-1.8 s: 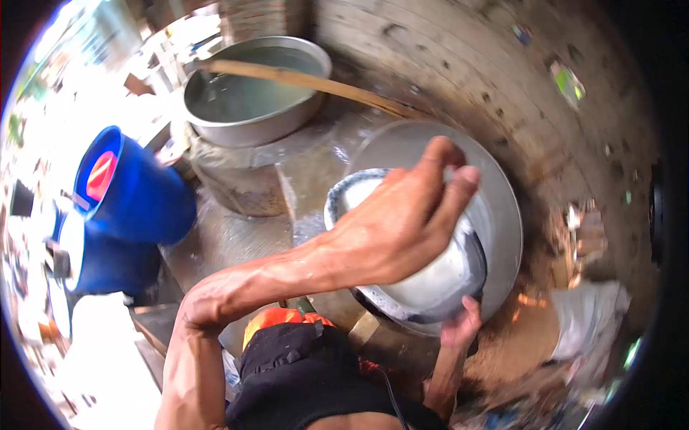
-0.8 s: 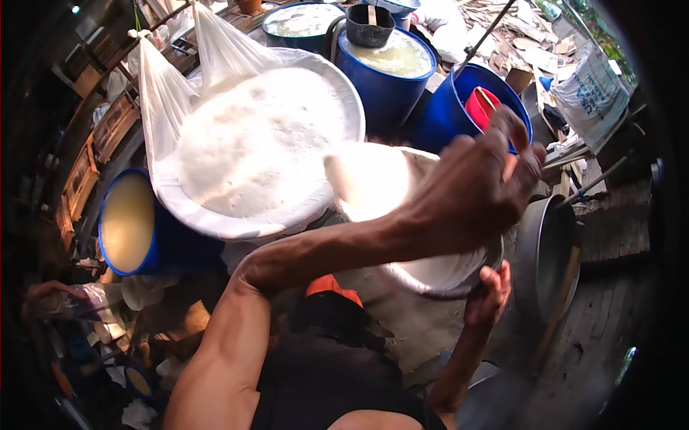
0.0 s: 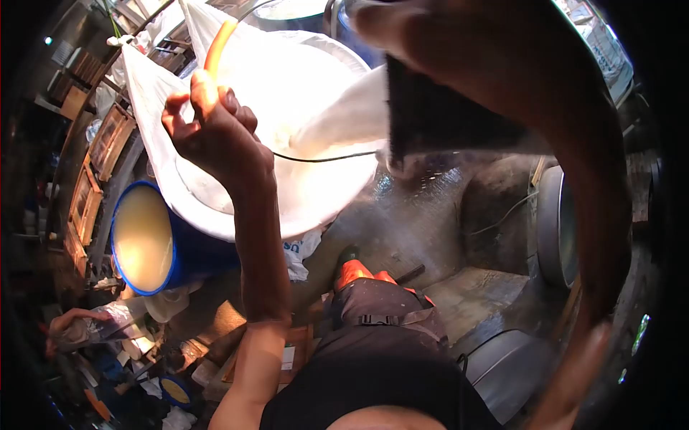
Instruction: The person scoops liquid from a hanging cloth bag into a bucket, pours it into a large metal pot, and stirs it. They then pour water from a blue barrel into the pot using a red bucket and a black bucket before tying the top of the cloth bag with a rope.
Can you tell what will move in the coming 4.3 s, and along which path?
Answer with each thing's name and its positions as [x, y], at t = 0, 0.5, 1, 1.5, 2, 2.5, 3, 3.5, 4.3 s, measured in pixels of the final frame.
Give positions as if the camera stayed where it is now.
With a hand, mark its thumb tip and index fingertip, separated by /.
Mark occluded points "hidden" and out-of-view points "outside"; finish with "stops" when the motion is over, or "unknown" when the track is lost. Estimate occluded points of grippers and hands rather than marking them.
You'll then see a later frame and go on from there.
black bucket with orange handle grip: [458, 113] [495, 56] [551, 209] [532, 391] [469, 405] [481, 382] [501, 397] [548, 399] [486, 226]
left hand: [202, 71]/[194, 90] [179, 158]/[196, 143] [599, 251]/[614, 241] [528, 405]/[535, 403] [466, 393]/[464, 391] [490, 365]/[489, 362] [525, 403]/[525, 399] [581, 417]/[581, 411] [607, 199]/[590, 186]
right hand: [351, 24]/[373, 6] [272, 111]/[268, 67] [566, 262]/[574, 249] [500, 420]/[501, 421] [467, 399]/[466, 402] [475, 371]/[473, 374] [476, 410]/[476, 409] outside/[516, 427] [533, 266]/[535, 248]

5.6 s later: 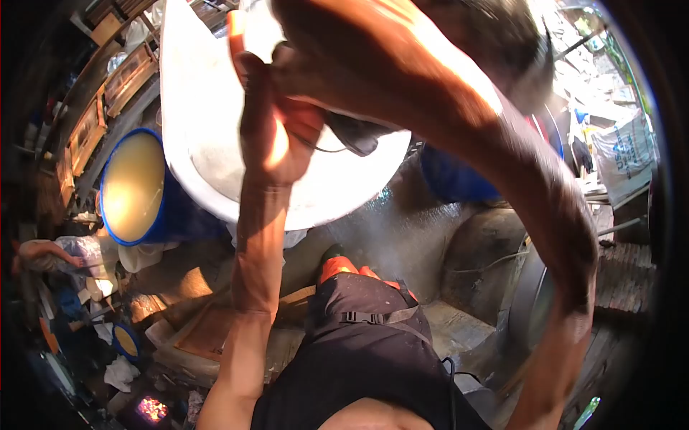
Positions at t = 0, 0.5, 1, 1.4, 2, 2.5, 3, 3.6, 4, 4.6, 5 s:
black bucket with orange handle grip: [479, 52] [316, 59] [497, 78] [533, 76] [543, 99] [573, 166] [532, 366] outside outside outside outside
red scoop bucket with wooden handle: [535, 133] [535, 133] [531, 136] [506, 143] [529, 155] [591, 253] [528, 429] outside outside outside outside
left hand: [232, 62]/[249, 23] [230, 89]/[202, 66] [463, 68]/[448, 23] [537, 82]/[539, 64] [533, 90]/[532, 66] [580, 154]/[588, 128] [547, 372]/[559, 353] outside outside outside outside
right hand: [268, 66]/[270, 26] [565, 140]/[564, 132] [550, 147]/[551, 143] [516, 147]/[509, 148] [541, 163]/[542, 164] [600, 272]/[600, 268] outside outside outside outside outside

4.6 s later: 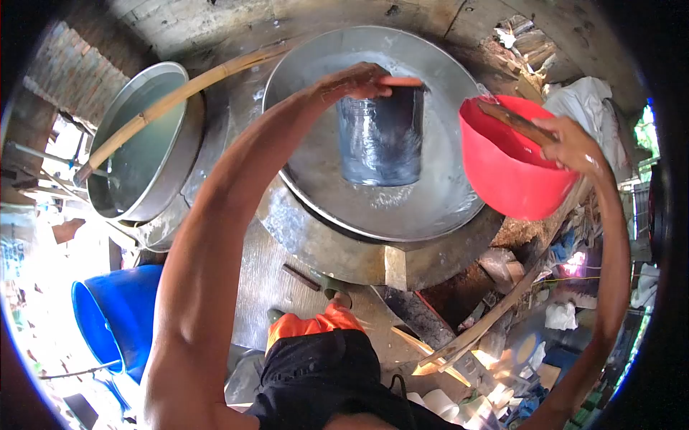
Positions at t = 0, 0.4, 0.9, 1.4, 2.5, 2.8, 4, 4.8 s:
black bucket with orange handle grip: [380, 134] [393, 112] [367, 56] [178, 141] [218, 125] stops
red scoop bucket with wooden handle: [519, 156] [526, 198] [491, 196] [423, 187] [358, 146] [247, 175] [109, 339] [158, 259]
left hand: [388, 94]/[390, 86] [335, 74]/[338, 76] [289, 20]/[285, 38] [166, 157]/[166, 143] [250, 178]/[239, 144] [231, 263]/[217, 251] [288, 424]/[292, 422] [240, 396]/[245, 396]
right hand: [546, 153]/[534, 123] [562, 214]/[560, 177] [514, 212]/[513, 185] [428, 183]/[418, 178] [383, 152]/[387, 139] [267, 200]/[271, 173] [102, 334]/[104, 332] [165, 263]/[157, 235]

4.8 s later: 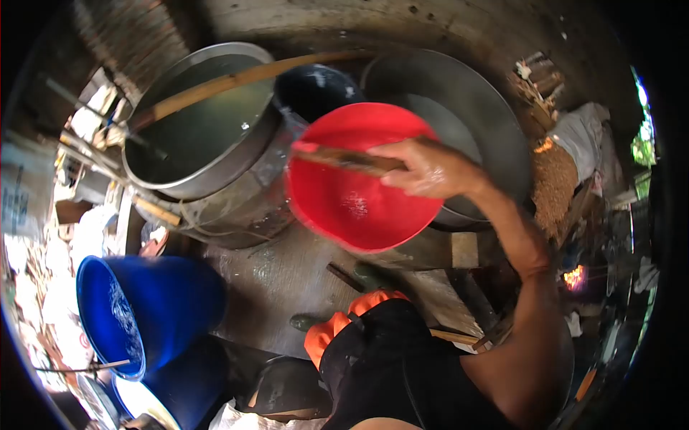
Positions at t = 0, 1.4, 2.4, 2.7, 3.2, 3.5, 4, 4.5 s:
red scoop bucket with wooden handle: [364, 177] [477, 81] [227, 153] [241, 207] [128, 279] [100, 302] [115, 322] [115, 322]
left hand: [301, 398]/[305, 398] [357, 398]/[362, 400] [398, 427]/[400, 424] [405, 412]/[404, 410] [358, 428]/[360, 426] [367, 414]/[369, 414] [396, 414]/[403, 417] [381, 424]/[387, 421]
right hand: [389, 177]/[370, 152] [491, 85]/[487, 76] [232, 162]/[221, 155] [241, 217]/[233, 195] [119, 302]/[109, 292] [82, 304]/[69, 296] [246, 367]/[241, 368] [240, 395]/[230, 398]

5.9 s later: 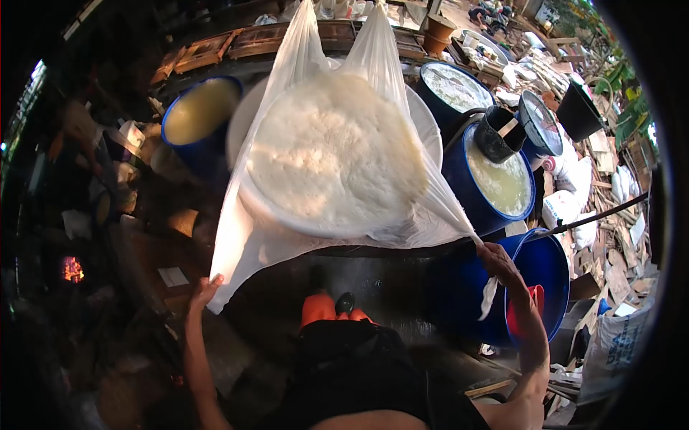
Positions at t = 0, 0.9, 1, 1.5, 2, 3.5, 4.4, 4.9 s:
white straining cloth: [336, 159] [387, 151] [398, 150] [397, 137] [349, 123] [305, 119] [331, 119] [324, 118]
left hand: [221, 273]/[217, 282] [324, 228]/[324, 239] [327, 228]/[319, 241] [306, 267]/[286, 271] [286, 300]/[290, 309] [203, 206]/[204, 196] [253, 178]/[246, 173] [251, 174]/[252, 170]
right hand: [478, 243]/[480, 256] [535, 220]/[534, 220] [550, 235]/[549, 236] [531, 224]/[527, 239] [440, 56]/[424, 64] [365, 171]/[365, 168] [363, 204]/[363, 206] [363, 187]/[362, 179]

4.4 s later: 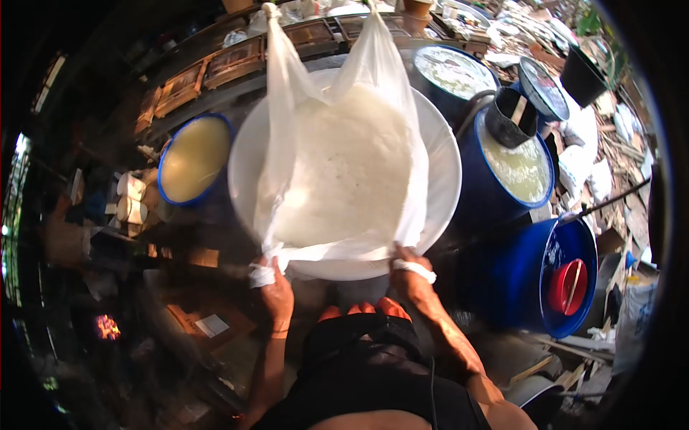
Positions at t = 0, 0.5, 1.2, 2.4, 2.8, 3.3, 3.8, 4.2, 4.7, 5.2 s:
white straining cloth: [344, 170] [336, 171] [357, 175] [368, 178] [323, 180] [410, 160] [323, 186] [347, 170] [385, 166] [318, 183]
left hand: [277, 260]/[268, 255] [273, 252]/[272, 245] [268, 267]/[267, 259] [261, 271]/[261, 261] [230, 262]/[225, 252] [380, 202]/[387, 191] [233, 267]/[231, 259] [286, 247]/[285, 240] [304, 246]/[304, 234] [222, 267]/[220, 265]
right hand: [395, 250]/[395, 248] [396, 242]/[393, 231] [390, 260]/[391, 247] [391, 251]/[389, 248] [348, 299]/[344, 270] [463, 224]/[463, 216] [349, 296]/[348, 272] [397, 263]/[394, 244] [423, 229]/[420, 231] [363, 292]/[359, 268]

